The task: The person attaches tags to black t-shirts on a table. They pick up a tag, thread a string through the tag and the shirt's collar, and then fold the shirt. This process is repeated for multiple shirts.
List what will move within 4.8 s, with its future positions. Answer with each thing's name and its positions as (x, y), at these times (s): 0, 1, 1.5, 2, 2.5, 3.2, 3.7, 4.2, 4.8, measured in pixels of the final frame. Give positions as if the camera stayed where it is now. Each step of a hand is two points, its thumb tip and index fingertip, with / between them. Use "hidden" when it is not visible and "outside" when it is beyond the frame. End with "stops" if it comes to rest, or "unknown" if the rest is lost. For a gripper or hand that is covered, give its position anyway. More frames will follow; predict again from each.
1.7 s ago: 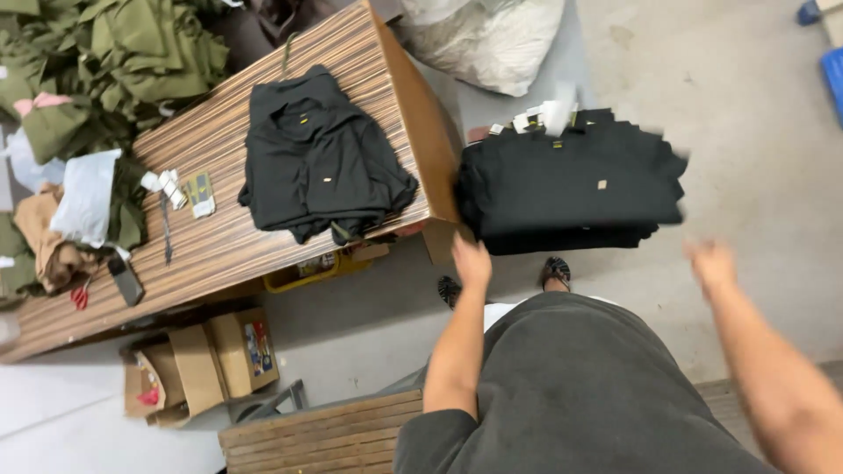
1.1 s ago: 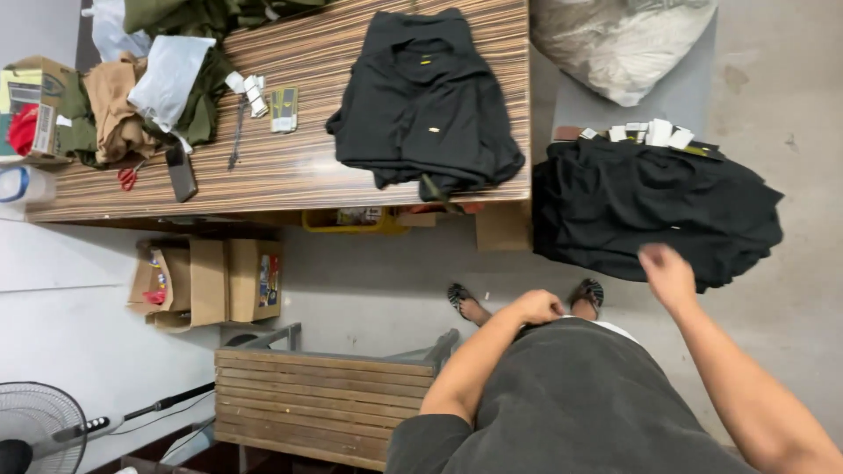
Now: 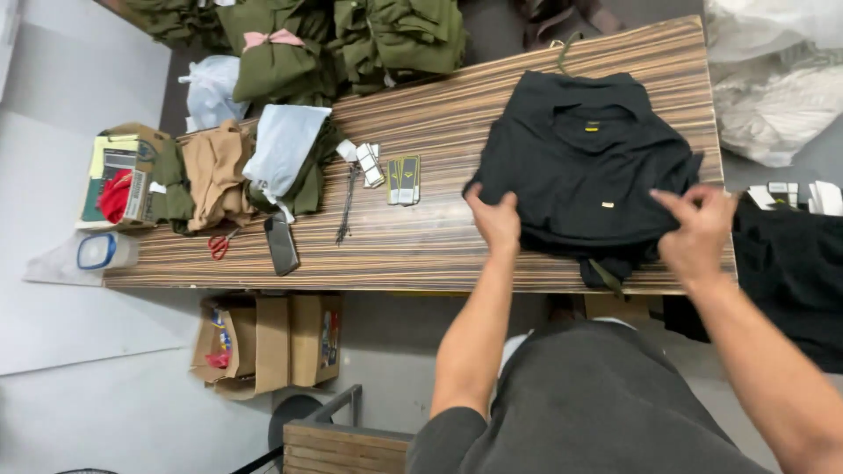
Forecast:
black t-shirt: (589, 178) (568, 207) stops
black and yellow hang tag: (407, 179) (407, 179) (407, 179) (406, 177) (404, 171) (553, 231) (552, 232) (553, 228) (546, 232)
left hand: (510, 196)/(480, 186) (419, 250)/(419, 247) (510, 204)/(489, 179) (416, 190)/(407, 191) (398, 187)/(395, 197) (374, 157)/(365, 167) (375, 164)/(373, 172) (360, 159)/(366, 166) (363, 168)/(367, 161)
right hand: (683, 226)/(657, 189) (713, 275)/(667, 263) (562, 201)/(578, 169) (535, 233)/(566, 199) (549, 227)/(573, 197) (549, 229)/(560, 228) (548, 228)/(556, 228) (551, 224)/(556, 225) (544, 227)/(547, 228)

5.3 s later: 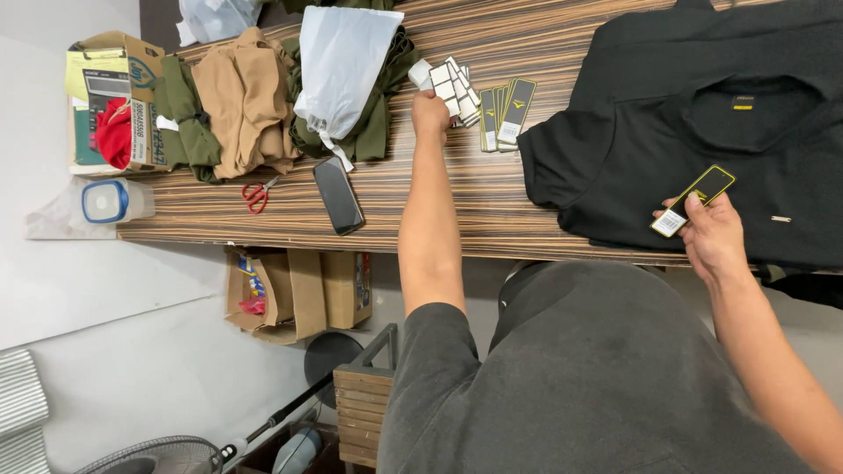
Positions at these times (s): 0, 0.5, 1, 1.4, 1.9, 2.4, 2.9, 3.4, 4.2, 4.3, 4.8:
black and yellow hang tag: (693, 200) (664, 177) (652, 188) (677, 207) (675, 216) (734, 244) (786, 246) (812, 241) outside outside (804, 193)
white hang tag with black grid: (445, 90) (633, 164) (648, 174) (676, 188) (671, 195) (712, 211) (749, 230) (764, 221) (551, 2) stops
thin black tag string: hidden hidden hidden (420, 132) (385, 132) (615, 163) (766, 193) (787, 218) (772, 201) (804, 226) hidden
left hand: (433, 103)/(434, 91) (607, 175)/(612, 165) (482, 145)/(477, 136) (419, 146)/(420, 158) (381, 138)/(380, 143) (607, 146)/(621, 151) (731, 171)/(752, 169) (786, 222)/(785, 216) (778, 193)/(770, 201) (827, 226)/(793, 254) (584, 18)/(581, 24)
right hand: (690, 193)/(691, 194) (658, 181)/(663, 150) (648, 184)/(651, 184) (672, 200)/(677, 189) (671, 209)/(675, 186) (707, 228)/(699, 224) (733, 234)/(729, 225) (755, 225)/(752, 218) (817, 219)/(816, 209) (839, 201)/(832, 172) (776, 164)/(754, 153)

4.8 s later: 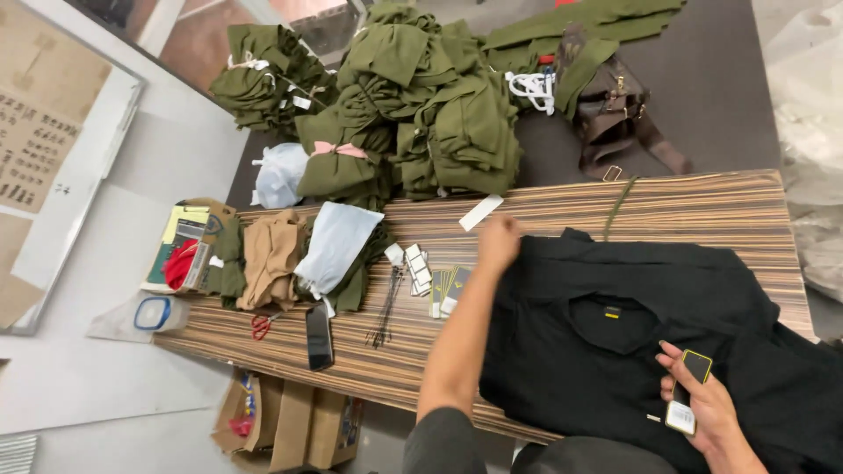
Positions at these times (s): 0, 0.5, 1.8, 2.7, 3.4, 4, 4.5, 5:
black and yellow hang tag: (688, 390) (687, 389) (728, 429) (763, 426) (765, 450) (717, 422) (674, 417) (663, 388)
white hang tag with black grid: (481, 212) (457, 202) hidden hidden hidden hidden hidden hidden
thin black tag string: hidden hidden (632, 374) (708, 385) (768, 410) (732, 389) (691, 362) (666, 361)
left hand: (514, 222)/(515, 225) (451, 219)/(454, 214) (634, 372)/(632, 370) (695, 385)/(693, 378) (767, 423)/(758, 419) (727, 396)/(728, 393) (684, 379)/(701, 362) (668, 377)/(670, 372)
right hand: (674, 358)/(664, 344) (672, 362)/(659, 349) (736, 399)/(724, 380) (762, 398)/(767, 374) (753, 424)/(786, 386) (714, 399)/(749, 368) (675, 384)/(688, 355) (667, 364)/(659, 335)

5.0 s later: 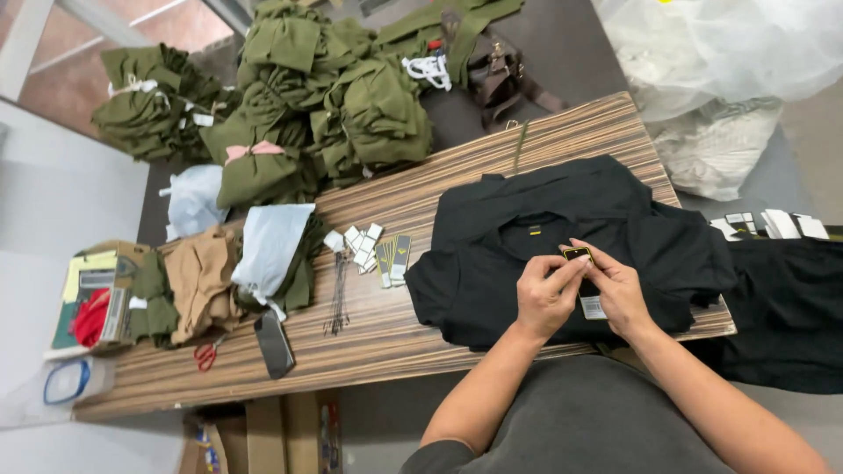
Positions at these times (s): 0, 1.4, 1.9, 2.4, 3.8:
black and yellow hang tag: (585, 280) (560, 293) (544, 283) (548, 283) (545, 275)
thin black tag string: (580, 255) (544, 257) (532, 243) stops
left hand: (584, 266)/(584, 259) (531, 259)/(528, 253) (515, 237)/(517, 239) (517, 242)/(519, 240) (531, 238)/(527, 242)
right hand: (582, 260)/(571, 239) (560, 248)/(552, 256) (540, 241)/(540, 239) (546, 238)/(546, 237) (534, 232)/(539, 236)

